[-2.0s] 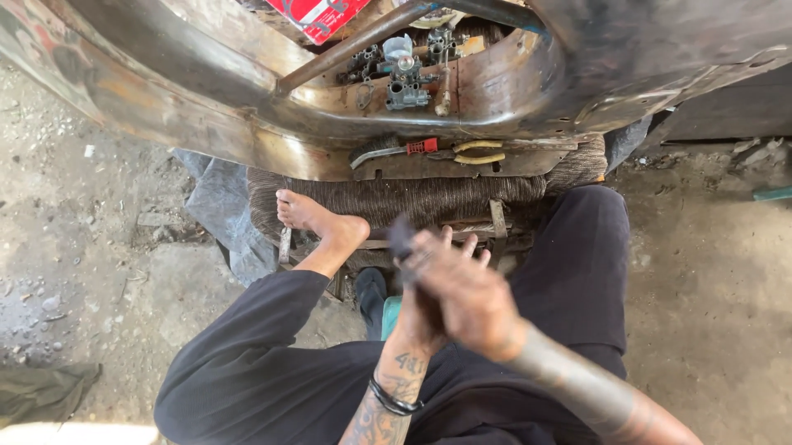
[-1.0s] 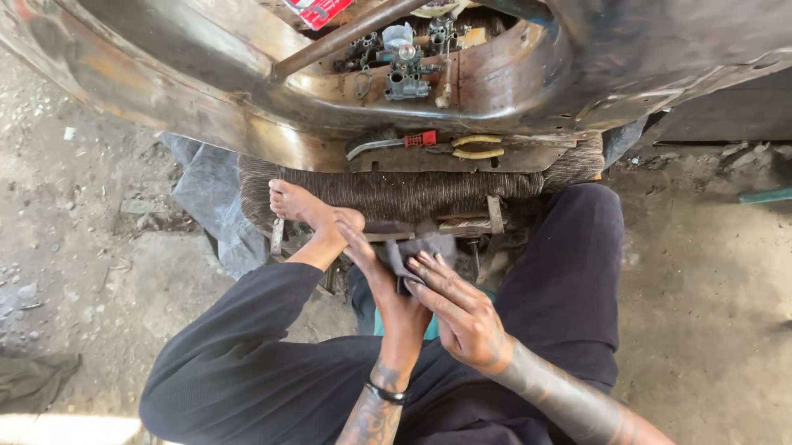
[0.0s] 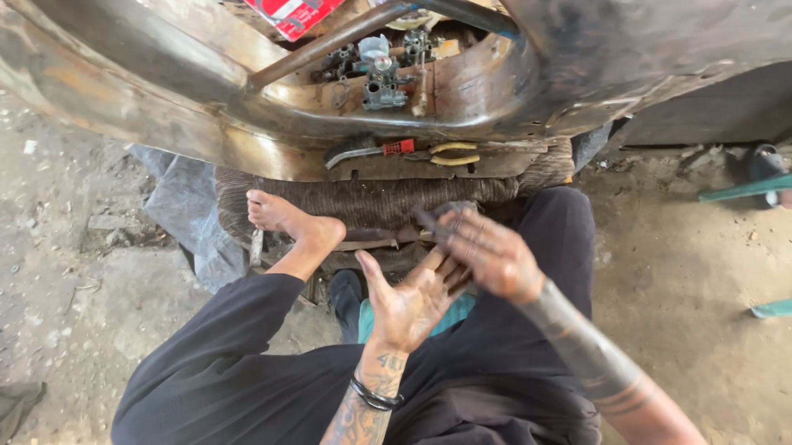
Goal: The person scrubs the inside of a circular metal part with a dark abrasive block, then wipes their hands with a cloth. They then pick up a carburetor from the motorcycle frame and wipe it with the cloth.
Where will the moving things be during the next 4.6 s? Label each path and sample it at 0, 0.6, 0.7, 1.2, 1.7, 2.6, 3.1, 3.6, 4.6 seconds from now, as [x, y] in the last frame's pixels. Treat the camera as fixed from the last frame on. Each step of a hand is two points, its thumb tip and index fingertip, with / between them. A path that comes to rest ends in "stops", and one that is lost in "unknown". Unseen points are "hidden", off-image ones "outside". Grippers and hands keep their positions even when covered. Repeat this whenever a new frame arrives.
dark gray cloth: [443, 220] [452, 234] [466, 213] [446, 237] [401, 293] [379, 288] [389, 296] [364, 274] [459, 291]
left hand: [355, 258]/[459, 231] [356, 256]/[438, 220] [359, 256]/[446, 219] [333, 255]/[409, 209] [324, 250]/[383, 204] [303, 292]/[327, 215] [292, 277]/[339, 213] [281, 272]/[342, 209] [319, 236]/[389, 201]
right hand: [469, 259]/[445, 242] [468, 279]/[439, 261] [499, 249]/[474, 227] [458, 272]/[439, 260] [442, 334]/[404, 314] [406, 324]/[379, 312] [418, 314]/[388, 324] [388, 301]/[351, 309] [493, 287]/[473, 290]

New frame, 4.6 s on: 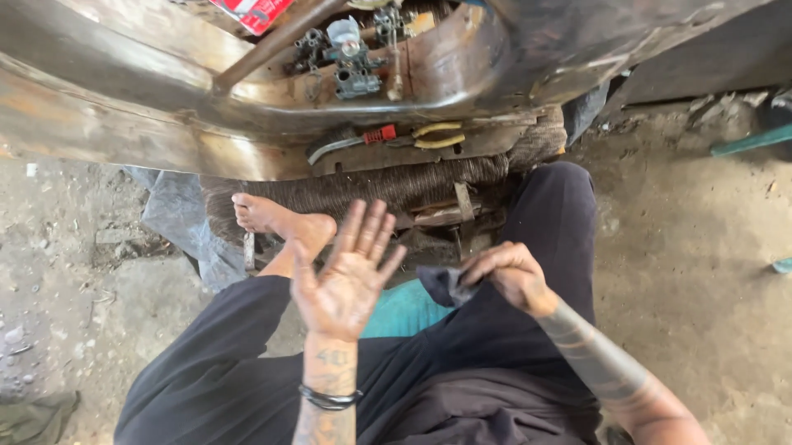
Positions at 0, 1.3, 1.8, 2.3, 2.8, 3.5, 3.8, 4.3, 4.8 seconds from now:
dark gray cloth: [447, 284] [595, 186] [511, 184] [498, 159] [560, 166] [684, 164] [654, 154] [652, 128] [350, 279]
left hand: [292, 244]/[364, 199] [309, 254]/[372, 202] [300, 265]/[364, 209] [284, 273]/[350, 213] [251, 297]/[323, 221] [296, 283]/[364, 220] [286, 287]/[353, 221] [284, 277]/[345, 212] [310, 254]/[352, 213]
right hand: [482, 277]/[461, 283] [613, 209]/[631, 208] [543, 197]/[545, 182] [530, 173]/[528, 150] [599, 184]/[608, 170] [701, 197]/[726, 197] [678, 189]/[705, 172] [664, 178]/[695, 154] [386, 284]/[360, 286]

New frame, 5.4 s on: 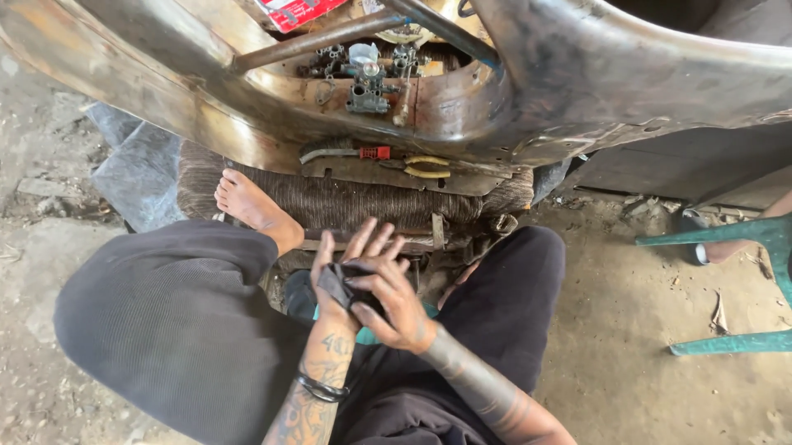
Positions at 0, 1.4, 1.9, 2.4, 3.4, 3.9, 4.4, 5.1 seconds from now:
dark gray cloth: [343, 284] [347, 283] [350, 284] [423, 236] [422, 222] [405, 239] [377, 255] [399, 243]
left hand: [325, 231]/[371, 217] [347, 230]/[389, 219] [356, 233]/[389, 221] [359, 235]/[396, 221] [290, 239]/[353, 196] [365, 239]/[403, 225] [329, 232]/[377, 208] [373, 235]/[400, 228]
right hand: [365, 296]/[348, 280] [347, 271]/[338, 267] [369, 282]/[359, 278] [428, 246]/[425, 247] [425, 234]/[420, 225] [415, 238]/[412, 240] [377, 262]/[370, 258] [408, 241]/[400, 236]

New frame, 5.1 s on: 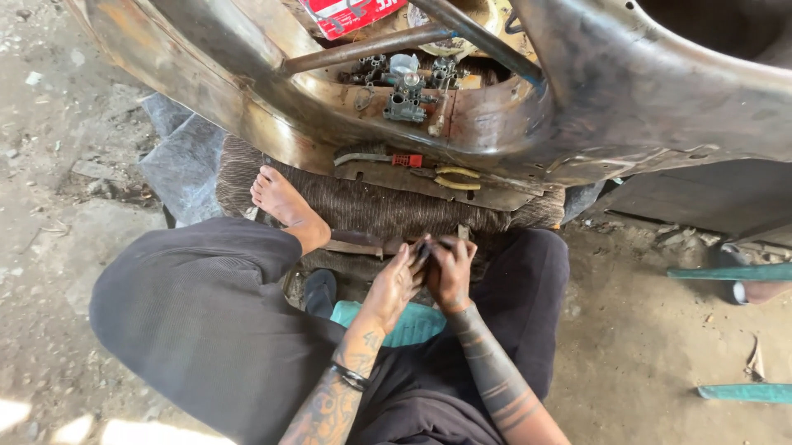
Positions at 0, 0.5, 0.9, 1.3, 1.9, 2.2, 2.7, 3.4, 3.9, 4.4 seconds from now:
dark gray cloth: [428, 253] [402, 268] [390, 290] [466, 235] [446, 268] [421, 260] [434, 252] [397, 263] [419, 280] [405, 303]
left hand: [404, 243]/[430, 238] [355, 235]/[411, 222] [362, 234]/[408, 221] [392, 241]/[427, 226] [385, 239]/[415, 228] [388, 238]/[422, 233] [354, 232]/[408, 212] [384, 278]/[413, 219] [337, 250]/[390, 208] [379, 308]/[372, 218]
right hand: [437, 252]/[430, 247] [401, 281]/[392, 271] [415, 293]/[405, 290] [466, 245]/[465, 238] [449, 267]/[444, 267] [425, 257]/[423, 253] [431, 250]/[432, 249] [404, 270]/[397, 271] [403, 285]/[413, 286] [399, 305]/[391, 300]

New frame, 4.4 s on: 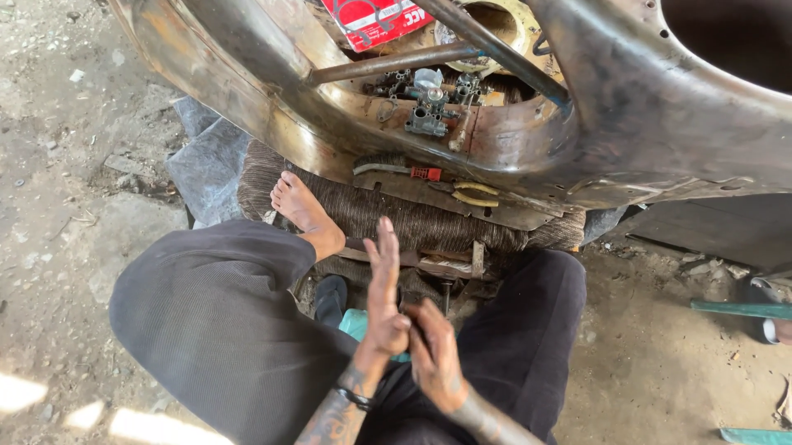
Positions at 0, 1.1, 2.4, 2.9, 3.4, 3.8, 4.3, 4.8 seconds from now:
dark gray cloth: [412, 316] [352, 290] [438, 272] [410, 275] [418, 279] [386, 293] [378, 269] [389, 275]
left hand: [385, 321]/[384, 230] [304, 258]/[360, 211] [348, 239]/[414, 224] [365, 239]/[417, 234] [381, 241]/[426, 240] [383, 240]/[431, 235] [384, 248]/[415, 241] [399, 252]/[408, 239]
right hand: [406, 318]/[398, 312] [371, 316]/[359, 293] [442, 274]/[436, 271] [414, 282]/[408, 278] [436, 278]/[426, 271] [399, 297]/[394, 299] [393, 308]/[381, 291] [373, 292]/[371, 236]

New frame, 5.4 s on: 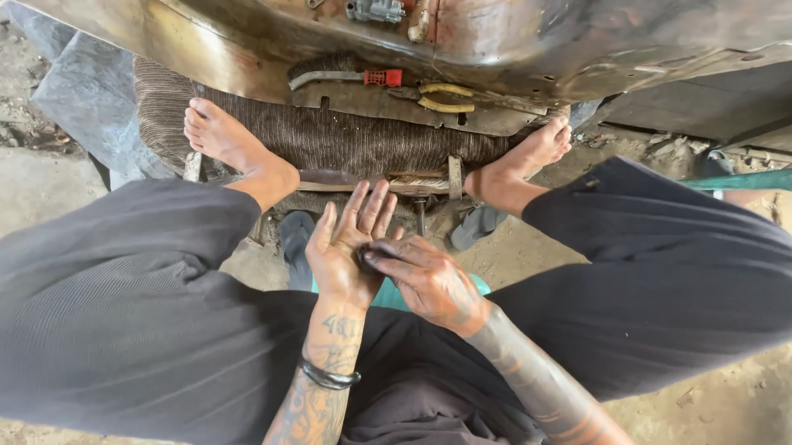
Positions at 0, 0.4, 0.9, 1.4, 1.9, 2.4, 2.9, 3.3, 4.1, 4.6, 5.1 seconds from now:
dark gray cloth: [375, 256] [448, 127] [455, 1] outside [474, 5] stops
silver carburetor: [375, 9] [375, 9] [375, 9] [375, 9] [375, 9] [375, 9] outside [322, 33] [258, 164] [204, 178] [182, 180]
left hand: [328, 206]/[363, 180] [249, 166]/[267, 137] outside/[334, 35] [378, 31]/outside [364, 17]/outside [378, 16]/outside [364, 24]/outside [337, 41]/outside [188, 150]/[271, 112] [115, 171]/[233, 123] [98, 164]/[216, 115]
right hand: [387, 265]/[369, 260] [444, 131]/[431, 117] [479, 1]/outside [477, 15]/outside [484, 52]/[489, 12] [479, 65]/[484, 25] [472, 27]/outside [449, 88]/[452, 60] [442, 108]/[446, 77] [442, 113]/[447, 81] [451, 65]/[455, 44]

